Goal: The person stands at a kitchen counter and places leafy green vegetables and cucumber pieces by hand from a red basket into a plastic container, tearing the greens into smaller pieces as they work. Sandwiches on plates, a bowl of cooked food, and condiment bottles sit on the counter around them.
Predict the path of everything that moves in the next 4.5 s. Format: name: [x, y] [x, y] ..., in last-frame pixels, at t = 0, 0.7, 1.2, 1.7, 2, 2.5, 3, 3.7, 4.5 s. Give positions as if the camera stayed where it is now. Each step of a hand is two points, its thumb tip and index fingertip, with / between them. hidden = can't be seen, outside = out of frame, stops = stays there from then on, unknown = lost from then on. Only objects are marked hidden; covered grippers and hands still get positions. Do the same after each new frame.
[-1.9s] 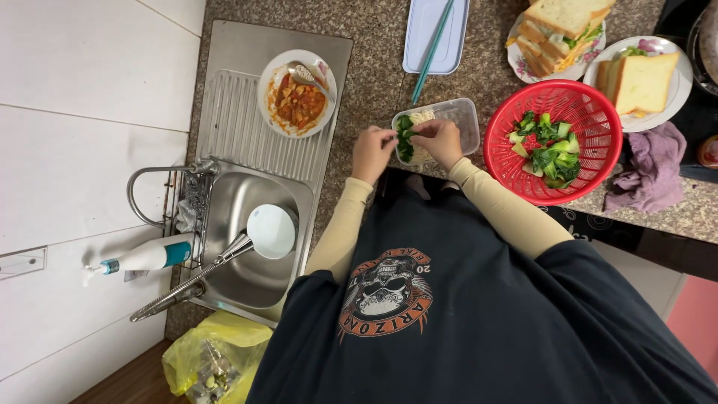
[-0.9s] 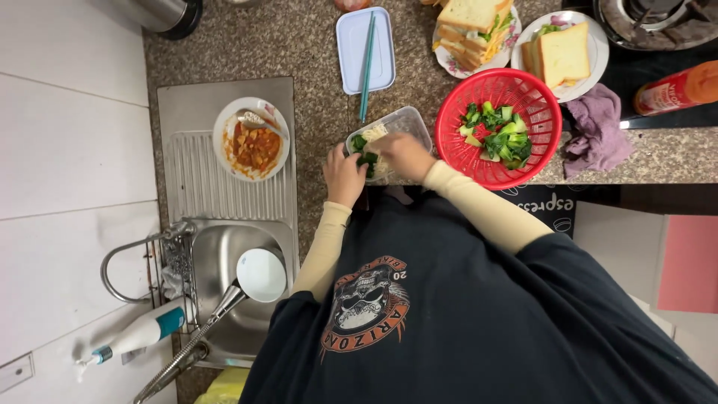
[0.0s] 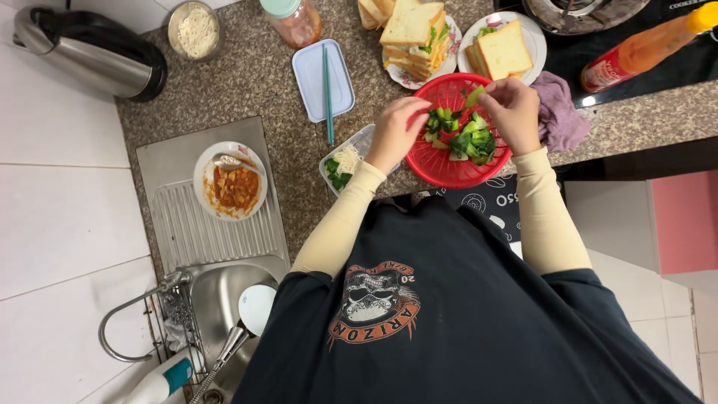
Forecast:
leafy bok choy piece: [475, 98] [454, 106] [450, 106] [453, 108] [445, 107] [445, 111] [446, 104] [449, 105] [404, 117]
left hand: [426, 117]/[428, 105] [450, 114]/[458, 105] [446, 114]/[452, 97] [446, 120]/[449, 100] [443, 115]/[440, 88] [440, 128]/[444, 101] [441, 126]/[441, 119] [442, 129]/[448, 113] [399, 125]/[402, 113]
right hand: [479, 99]/[485, 95] [466, 111]/[464, 102] [471, 117]/[460, 107] [458, 114]/[461, 98] [458, 116]/[452, 111] [452, 110]/[449, 102] [454, 101]/[454, 93] [461, 101]/[462, 90] [411, 124]/[407, 111]

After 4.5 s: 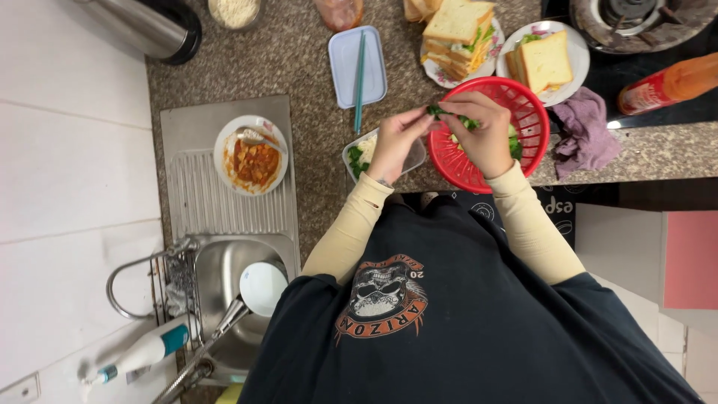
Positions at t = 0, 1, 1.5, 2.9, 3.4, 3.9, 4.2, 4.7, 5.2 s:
leafy bok choy piece: [435, 111] [357, 158] [358, 157] hidden hidden hidden hidden hidden hidden
small bok choy piece: hidden hidden hidden [490, 125] [482, 116] [486, 117] [483, 111] [467, 114] [391, 122]
left hand: [428, 119]/[432, 108] [338, 164]/[337, 162] [351, 154]/[351, 151] [499, 140]/[495, 85] [477, 126]/[479, 121] [481, 126]/[486, 121] [475, 121]/[481, 109] [458, 120]/[465, 110] [388, 128]/[388, 114]
right hand: [443, 119]/[442, 105] [363, 159]/[363, 151] [370, 161]/[364, 156] [495, 123]/[495, 123] [489, 125]/[487, 114] [498, 118]/[497, 112] [493, 120]/[488, 111] [478, 119]/[477, 114] [399, 124]/[393, 115]

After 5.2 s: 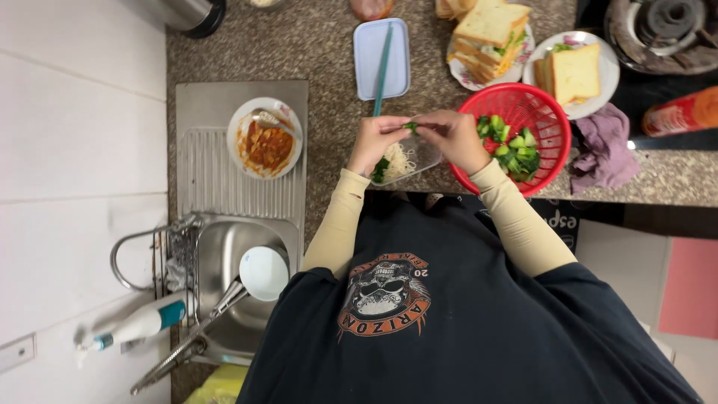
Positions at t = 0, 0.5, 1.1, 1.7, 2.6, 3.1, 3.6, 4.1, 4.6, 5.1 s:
small bok choy piece: [412, 127] [364, 149] hidden hidden hidden hidden hidden hidden hidden hidden
bok choy piece with pale stalk: hidden hidden hidden hidden [541, 119] [498, 132] [504, 117] [503, 113] [512, 91] [493, 85]
left hand: [408, 131]/[409, 118] [345, 158]/[340, 151] [381, 137]/[379, 130] [470, 134]/[474, 125] [486, 136]/[489, 121] [490, 136]/[488, 123] [495, 115]/[497, 99] [499, 114]/[503, 102] [503, 91]/[510, 60] [489, 89]/[496, 66]
right hand: [421, 129]/[416, 120] [364, 150]/[366, 146] [438, 121]/[434, 110] [537, 155]/[535, 149] [548, 120]/[553, 97] [524, 140]/[526, 123] [501, 136]/[504, 125] [494, 135]/[501, 120] [516, 95]/[519, 79] [504, 96]/[503, 85]

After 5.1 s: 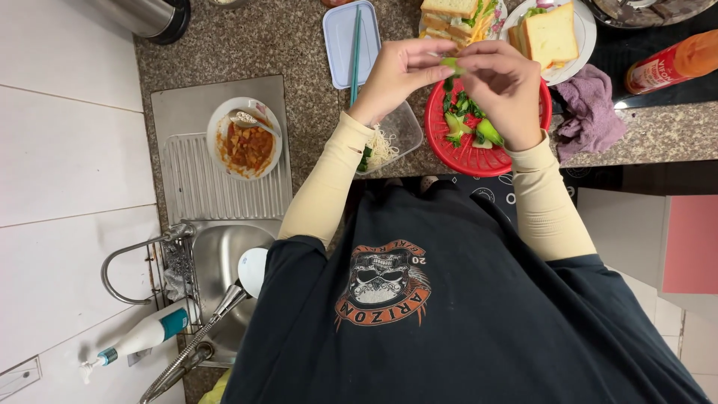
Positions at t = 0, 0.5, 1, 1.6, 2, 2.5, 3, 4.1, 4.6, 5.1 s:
bok choy piece with pale stalk: [452, 66] [451, 73] [449, 84] [412, 96] [376, 113] [343, 128] [347, 149] hidden hidden hidden
light green bok choy piece: hidden hidden hidden hidden hidden hidden hidden hidden [494, 120] [502, 83]
left hand: [448, 71]/[455, 46] [447, 85]/[454, 75] [446, 94]/[453, 78] [407, 102]/[410, 85] [369, 117]/[374, 99] [340, 132]/[340, 116] [346, 156]/[340, 140] [386, 128]/[392, 118] [470, 110]/[473, 105] [495, 92]/[500, 82]
right hand: [464, 77]/[461, 65] [461, 77]/[458, 63] [460, 90]/[458, 68] [416, 104]/[411, 87] [383, 112]/[378, 102] [355, 129]/[342, 120] [358, 155]/[356, 145] [489, 129]/[493, 120] [498, 128]/[505, 123] [507, 103]/[514, 90]

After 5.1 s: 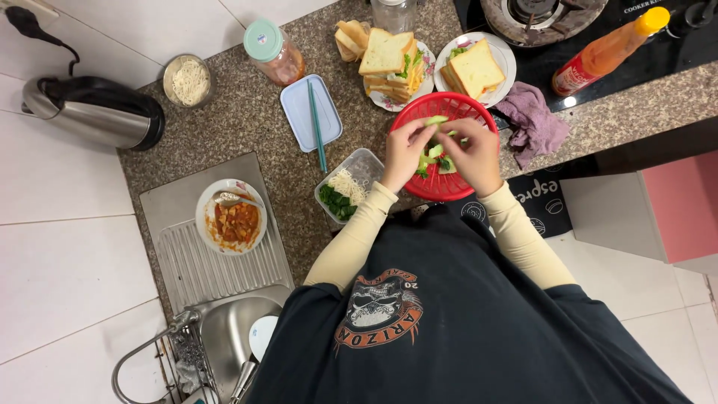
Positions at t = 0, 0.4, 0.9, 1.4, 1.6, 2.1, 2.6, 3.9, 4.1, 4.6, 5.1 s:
light green bok choy piece: [435, 121] [424, 132] [425, 132] [419, 135] [419, 138] [410, 143] [377, 152] [326, 206] [328, 203] hidden hidden
bok choy piece with thick stalk: hidden hidden hidden hidden hidden hidden hidden [404, 157] [404, 157] [405, 157] [422, 133]
left hand: [433, 129]/[436, 119] [423, 136]/[425, 124] [423, 147]/[424, 123] [416, 142]/[419, 126] [419, 146]/[420, 126] [409, 150]/[415, 133] [380, 162]/[376, 142] [325, 212]/[319, 202] [317, 201]/[309, 193] [368, 147]/[367, 138] [421, 142]/[418, 136]
right hand: [442, 137]/[445, 126] [437, 134]/[430, 126] [431, 140]/[431, 127] [432, 140]/[427, 120] [429, 141]/[424, 126] [423, 145]/[419, 141] [387, 154]/[380, 142] [332, 210]/[333, 207] [347, 190]/[338, 184] [408, 162]/[416, 157] [422, 133]/[420, 121]

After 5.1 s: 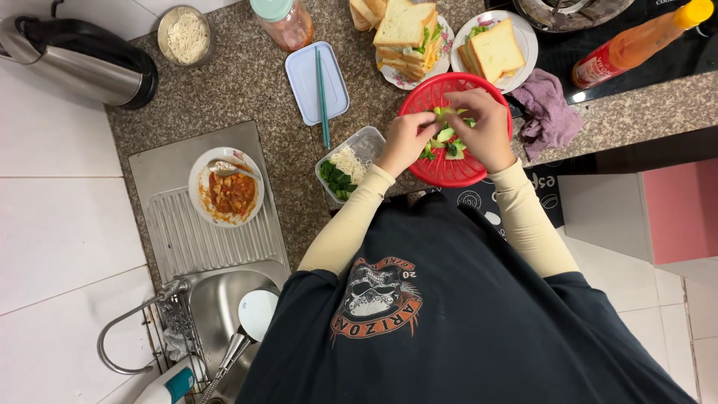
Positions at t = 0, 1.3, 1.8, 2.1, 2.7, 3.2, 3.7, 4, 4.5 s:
bok choy piece with thick stalk: [444, 114] [438, 104] [437, 98] [434, 98] [436, 94] [433, 110] [392, 130] [340, 153] [323, 174]
left hand: [440, 125]/[438, 117] [436, 108]/[441, 102] [431, 101]/[434, 90] [426, 101]/[426, 88] [428, 100]/[428, 83] [425, 117]/[430, 104] [383, 138]/[383, 127] [338, 159]/[336, 153] [325, 194]/[317, 180]
right hand: [446, 114]/[445, 102] [444, 120]/[445, 106] [434, 115]/[440, 100] [433, 126]/[435, 120] [446, 115]/[442, 102] [439, 116]/[442, 108] [399, 125]/[391, 123] [348, 151]/[345, 149] [326, 176]/[329, 169]

